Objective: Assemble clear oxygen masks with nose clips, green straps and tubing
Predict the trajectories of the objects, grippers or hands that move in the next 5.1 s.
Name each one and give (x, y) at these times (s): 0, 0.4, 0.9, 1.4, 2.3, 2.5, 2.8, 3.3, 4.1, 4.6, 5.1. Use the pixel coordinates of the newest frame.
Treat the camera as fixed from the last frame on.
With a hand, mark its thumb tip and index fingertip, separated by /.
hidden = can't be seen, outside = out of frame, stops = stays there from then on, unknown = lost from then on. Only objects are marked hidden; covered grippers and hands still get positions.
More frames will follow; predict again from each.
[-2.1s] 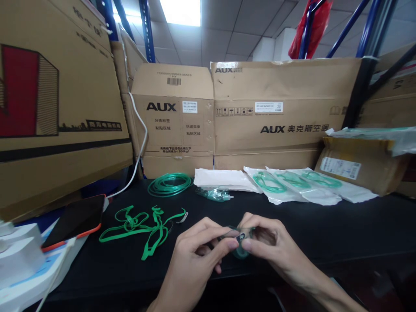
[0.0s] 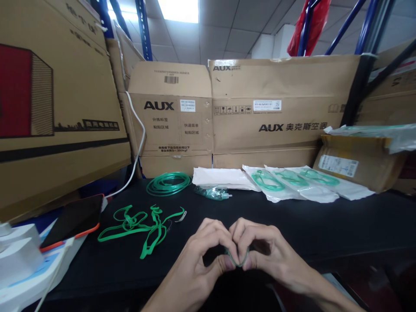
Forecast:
clear green oxygen mask: (238, 258) (237, 257) (238, 254) (239, 254) (239, 255) (239, 254) (240, 256) (239, 260) (239, 228) (252, 208) (252, 208)
green elastic strap: (153, 234) (153, 234) (153, 234) (153, 234) (153, 234) (153, 234) (153, 234) (153, 234) (153, 234) (153, 234) (175, 187)
left hand: (244, 259)/(236, 272) (244, 258)/(234, 269) (243, 253)/(237, 263) (234, 241)/(237, 257) (234, 245)/(237, 261) (239, 253)/(238, 259) (238, 251)/(234, 264) (241, 251)/(235, 267) (224, 242)/(231, 239) (140, 231)/(153, 224) (136, 236)/(152, 228)
right hand: (235, 263)/(244, 271) (236, 263)/(247, 270) (238, 257)/(244, 261) (242, 257)/(245, 261) (241, 259)/(246, 265) (241, 258)/(246, 263) (239, 261)/(244, 267) (238, 264)/(244, 275) (233, 239)/(227, 225) (218, 236)/(205, 228) unknown

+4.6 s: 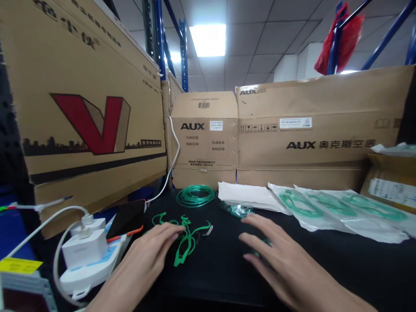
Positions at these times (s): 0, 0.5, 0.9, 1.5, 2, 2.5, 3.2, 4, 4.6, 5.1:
clear green oxygen mask: (263, 251) (263, 251) (263, 251) (263, 251) (263, 251) (263, 251) (263, 251) (263, 251) (287, 230) (279, 242)
green elastic strap: (185, 243) (207, 199) (223, 168) (251, 229) (256, 234) (257, 246) (254, 247) (258, 244) (259, 243) (252, 242)
left hand: (177, 236)/(187, 231) (172, 240)/(184, 236) (170, 232)/(176, 228) (219, 240)/(226, 234) (245, 247)/(253, 249) (254, 272)/(254, 276) (239, 262)/(247, 271) (261, 278)/(269, 283) (256, 261)/(260, 270) (255, 257)/(260, 264)

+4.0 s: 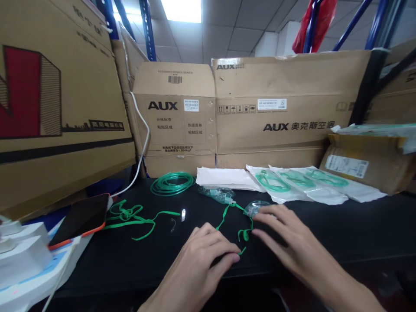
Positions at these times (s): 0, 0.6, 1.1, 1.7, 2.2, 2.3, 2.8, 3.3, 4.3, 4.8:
clear green oxygen mask: (258, 210) (258, 210) (249, 224) (247, 235) (239, 252) (239, 253) (245, 259) (244, 262) (239, 254) (272, 236)
green elastic strap: (234, 224) (235, 223) (228, 223) (228, 224) (225, 217) (225, 216) (228, 223) (227, 225) (224, 225) (236, 236)
left hand: (235, 255)/(242, 259) (230, 241)/(234, 249) (229, 238)/(234, 243) (226, 238)/(230, 243) (226, 240)/(232, 244) (226, 241)/(232, 245) (228, 247)/(236, 240) (230, 250)/(237, 244) (228, 248)/(230, 246) (218, 249)/(226, 237)
right hand: (257, 234)/(249, 226) (265, 207)/(255, 198) (255, 221)/(242, 215) (249, 243)/(245, 228) (248, 264)/(247, 261) (249, 256)/(247, 253) (240, 241)/(237, 250) (245, 247)/(238, 250) (245, 273)/(237, 239) (255, 243)/(250, 225)

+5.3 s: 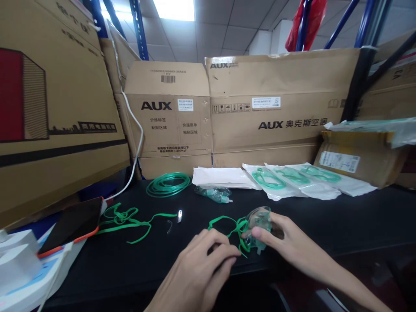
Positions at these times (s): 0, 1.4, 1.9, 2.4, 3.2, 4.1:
clear green oxygen mask: (259, 228) (260, 243) (261, 237) (259, 238) (243, 237) (243, 239)
green elastic strap: (233, 231) (238, 240) (240, 237) (241, 236) (228, 237) (230, 240)
left hand: (226, 255)/(239, 256) (230, 263)/(229, 260) (228, 253)/(233, 259) (231, 252)/(241, 255) (223, 239)/(224, 247) (224, 240)/(228, 248)
right hand: (248, 230)/(250, 235) (247, 255)/(248, 252) (251, 238)/(256, 245) (250, 231)/(246, 241) (246, 251)/(235, 230) (240, 261)/(234, 232)

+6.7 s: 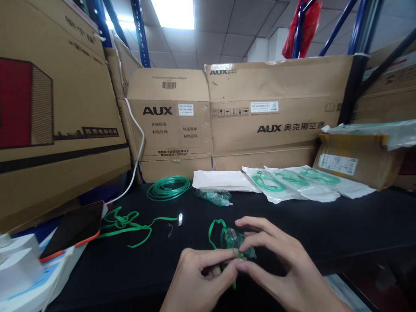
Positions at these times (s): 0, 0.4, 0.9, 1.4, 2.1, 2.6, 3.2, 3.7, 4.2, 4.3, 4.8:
clear green oxygen mask: (237, 244) (237, 244) (239, 246) (240, 240) (259, 223) (262, 221) (262, 221) (263, 221) (263, 221) (264, 221) (290, 208)
green elastic strap: (220, 239) (227, 242) (249, 251) (234, 247) (232, 230) (232, 242) (232, 242) (232, 242) (232, 242) (232, 242) (271, 227)
coiled green tubing: (168, 187) (168, 187) (168, 187) (168, 187) (168, 187) (173, 186) (169, 174) (176, 183) (150, 133) (155, 123) (244, 233)
left hand: (239, 260)/(244, 270) (241, 261)/(245, 258) (239, 264)/(244, 261) (235, 261)/(243, 256) (213, 249)/(219, 243) (182, 188)/(180, 183) (174, 174)/(173, 170) (182, 189)/(181, 185) (152, 122)/(149, 122) (156, 110)/(153, 110) (228, 244)/(240, 237)
right hand: (242, 259)/(243, 256) (253, 236)/(253, 246) (292, 213)/(287, 220) (247, 245)/(238, 228) (269, 224)/(252, 215) (258, 228)/(250, 217) (258, 229)/(251, 220) (258, 231)/(251, 219) (258, 229)/(251, 220) (260, 228)/(252, 217) (289, 211)/(282, 204)

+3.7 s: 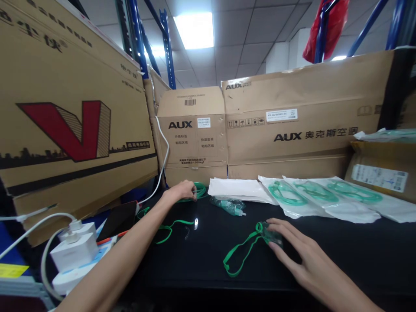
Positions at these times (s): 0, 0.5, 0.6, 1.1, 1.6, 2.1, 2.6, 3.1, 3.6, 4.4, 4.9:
clear green oxygen mask: (272, 235) (272, 234) (273, 235) (305, 224) (298, 222) (295, 220) (295, 220) (295, 220) (295, 220) (301, 217) (277, 236)
green elastic strap: (243, 252) (243, 252) (243, 252) (284, 242) (281, 238) (281, 217) (281, 217) (281, 217) (281, 217) (277, 237) (255, 219)
coiled green tubing: (194, 189) (173, 145) (178, 137) (250, 243) (247, 251) (245, 255) (230, 249) (234, 245) (230, 243) (231, 246) (231, 247)
left hand: (199, 194)/(198, 190) (175, 136)/(173, 136) (179, 127)/(177, 127) (237, 252)/(248, 247) (229, 226)/(230, 226) (228, 224)/(231, 224) (217, 234)/(224, 233) (223, 249)/(219, 250) (234, 256)/(233, 260) (235, 260)/(235, 262) (235, 261)/(236, 262)
right hand: (271, 244)/(263, 231) (271, 243)/(264, 232) (272, 241)/(265, 230) (307, 228)/(300, 219) (296, 233)/(286, 232) (265, 236)/(252, 231) (256, 227)/(248, 228) (254, 247)/(261, 254) (245, 251)/(246, 261) (298, 215)/(298, 207) (281, 249)/(266, 232)

